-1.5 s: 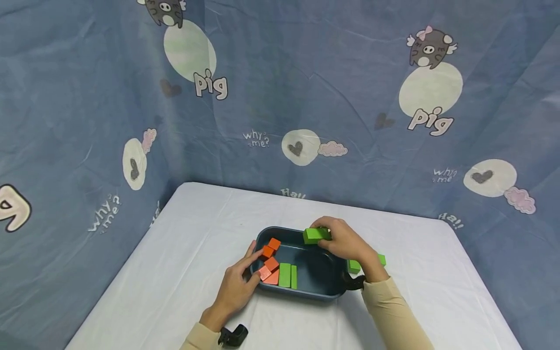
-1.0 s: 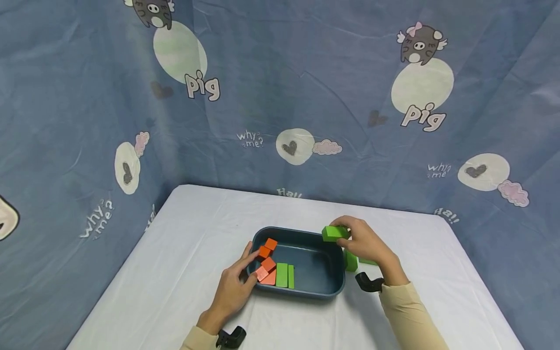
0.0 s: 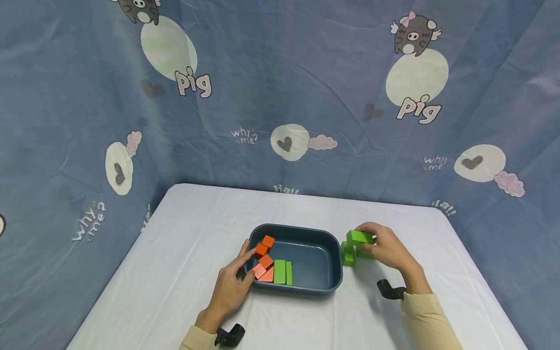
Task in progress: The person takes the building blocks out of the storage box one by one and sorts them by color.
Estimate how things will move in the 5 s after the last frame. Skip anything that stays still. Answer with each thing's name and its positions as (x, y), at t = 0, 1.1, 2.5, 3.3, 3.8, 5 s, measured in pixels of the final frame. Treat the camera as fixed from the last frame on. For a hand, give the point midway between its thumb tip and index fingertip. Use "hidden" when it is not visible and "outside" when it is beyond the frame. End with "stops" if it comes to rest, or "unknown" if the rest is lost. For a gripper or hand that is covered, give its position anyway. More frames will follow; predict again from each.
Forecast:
green rectangular block: (360, 237) (374, 261) (369, 259) (371, 260) (368, 263) (368, 263)
right hand: (349, 238) (363, 259) (358, 260) (360, 260) (362, 245) (328, 224)

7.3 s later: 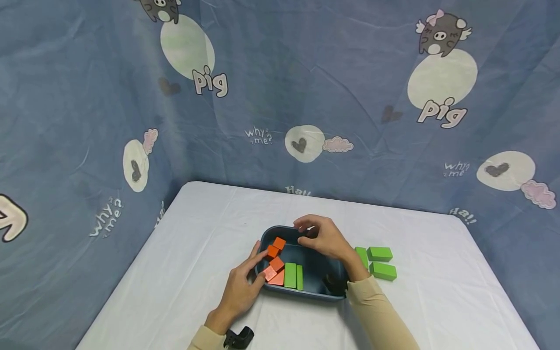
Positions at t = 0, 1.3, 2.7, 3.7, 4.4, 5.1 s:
green rectangular block: (291, 275) (291, 275) (296, 277) (297, 274) (307, 266) (342, 248)
thin green rectangular block: (300, 277) (300, 277) (310, 287) (315, 282) stops
right hand: (288, 232) (279, 262) (290, 274) (292, 274) (301, 266) (333, 248)

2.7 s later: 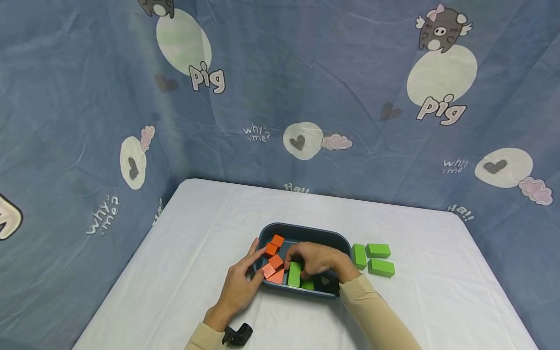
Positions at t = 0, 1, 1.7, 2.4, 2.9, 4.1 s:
green rectangular block: (295, 274) (295, 271) (306, 264) (341, 246) (372, 244) (413, 248)
right hand: (289, 272) (290, 271) (299, 263) (332, 246) (361, 244) (400, 247)

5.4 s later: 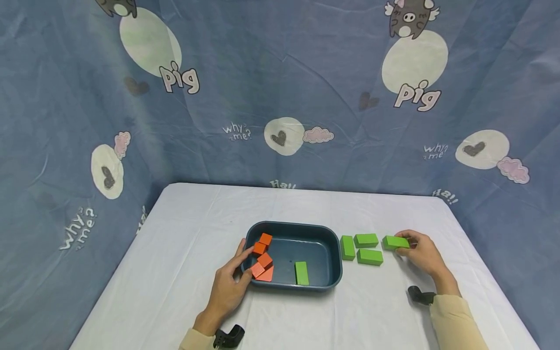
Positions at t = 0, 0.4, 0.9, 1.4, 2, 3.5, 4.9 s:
right hand: (387, 243) (385, 245) (385, 241) (382, 232) (367, 227) (312, 221) (279, 227)

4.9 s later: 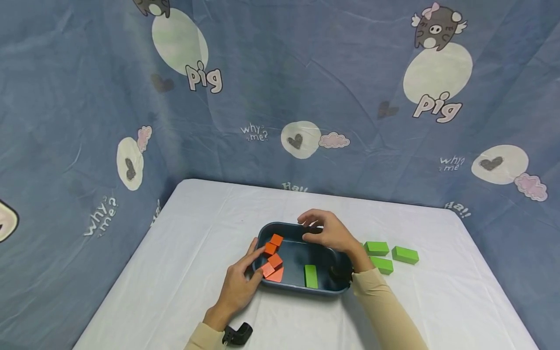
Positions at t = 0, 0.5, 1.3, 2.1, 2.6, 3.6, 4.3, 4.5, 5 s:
right hand: (293, 228) (287, 241) (294, 267) (303, 269) (303, 268) (304, 269) (302, 263) (304, 265) (301, 270)

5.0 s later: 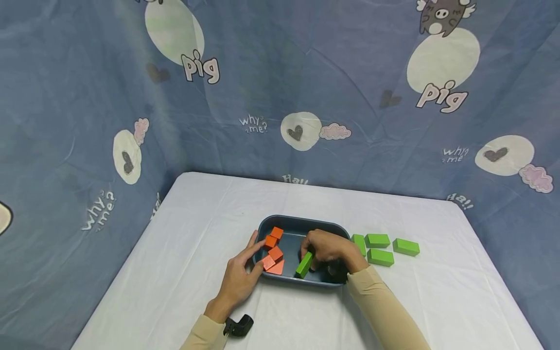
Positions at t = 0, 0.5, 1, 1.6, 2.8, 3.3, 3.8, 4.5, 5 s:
thin green rectangular block: (304, 264) (306, 251) (327, 233) (379, 232) (418, 262) (415, 263) (413, 265) stops
right hand: (301, 263) (301, 251) (320, 236) (368, 233) (406, 262) (404, 263) (402, 265) (408, 257) (382, 233)

